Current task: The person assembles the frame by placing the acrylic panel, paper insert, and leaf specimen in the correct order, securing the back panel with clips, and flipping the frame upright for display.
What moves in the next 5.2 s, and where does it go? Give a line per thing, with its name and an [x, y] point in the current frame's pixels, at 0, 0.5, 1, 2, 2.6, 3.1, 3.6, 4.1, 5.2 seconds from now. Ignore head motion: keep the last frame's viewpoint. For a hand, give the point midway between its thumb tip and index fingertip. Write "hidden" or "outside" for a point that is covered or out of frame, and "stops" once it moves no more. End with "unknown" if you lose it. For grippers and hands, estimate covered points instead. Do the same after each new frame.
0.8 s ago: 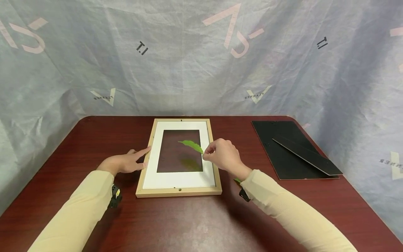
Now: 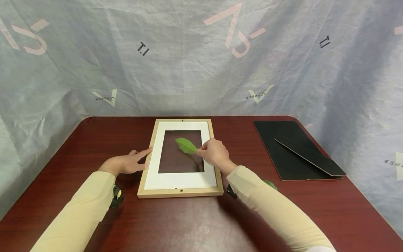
broad light green leaf: [186, 146] [186, 149] [186, 149] [174, 144] stops
right hand: [202, 156] [199, 158] [199, 160] [185, 154] [185, 154] [185, 150] [193, 141] [209, 143] [245, 157]

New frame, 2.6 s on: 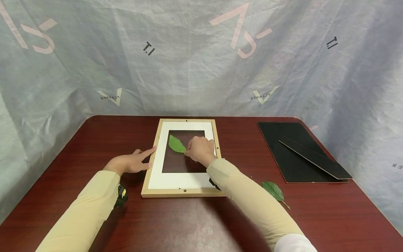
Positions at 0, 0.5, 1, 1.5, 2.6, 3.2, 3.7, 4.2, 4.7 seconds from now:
right hand: [189, 154] [189, 150] [197, 142] [213, 143] [249, 158] [267, 175] [272, 191] [272, 200] [270, 203]

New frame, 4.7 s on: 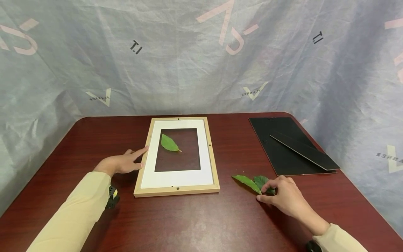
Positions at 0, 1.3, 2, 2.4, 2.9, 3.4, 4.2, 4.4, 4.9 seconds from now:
narrow light green leaf: [247, 182] [246, 170] [232, 153] [224, 145] [211, 136] [196, 133] [184, 134] [184, 135] [182, 138]
right hand: [261, 197] [259, 186] [245, 168] [237, 162] [224, 152] [207, 146] [195, 146] stops

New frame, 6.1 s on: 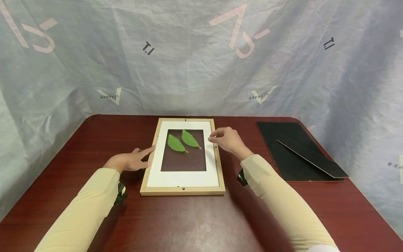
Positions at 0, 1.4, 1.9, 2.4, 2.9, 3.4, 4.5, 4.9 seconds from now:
dark green leaf: [271, 188] [271, 188] [271, 188] [271, 188] [271, 188] [271, 188] [268, 184] [258, 172]
right hand: [211, 139] [255, 158] [269, 169] [279, 182] [282, 193] [284, 202] [280, 199] [271, 185]

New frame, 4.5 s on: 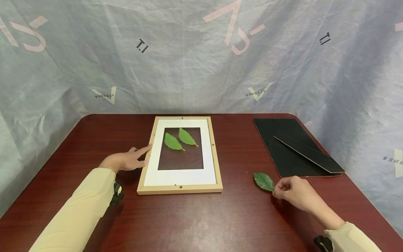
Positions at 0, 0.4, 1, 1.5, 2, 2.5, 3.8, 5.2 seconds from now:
dark green leaf: [264, 181] [254, 169] [235, 152] [216, 147] [199, 147] [192, 152] [196, 152] [196, 152]
right hand: [277, 195] [268, 182] [249, 165] [227, 158] [210, 158] [204, 161] [204, 152] [220, 145]

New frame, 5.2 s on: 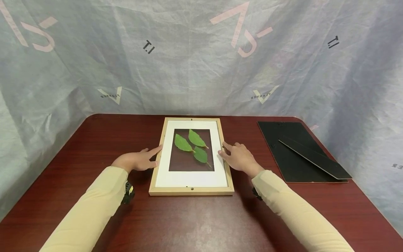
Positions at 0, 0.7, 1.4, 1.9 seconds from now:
right hand: [224, 147] [228, 147] [252, 140] [282, 141]

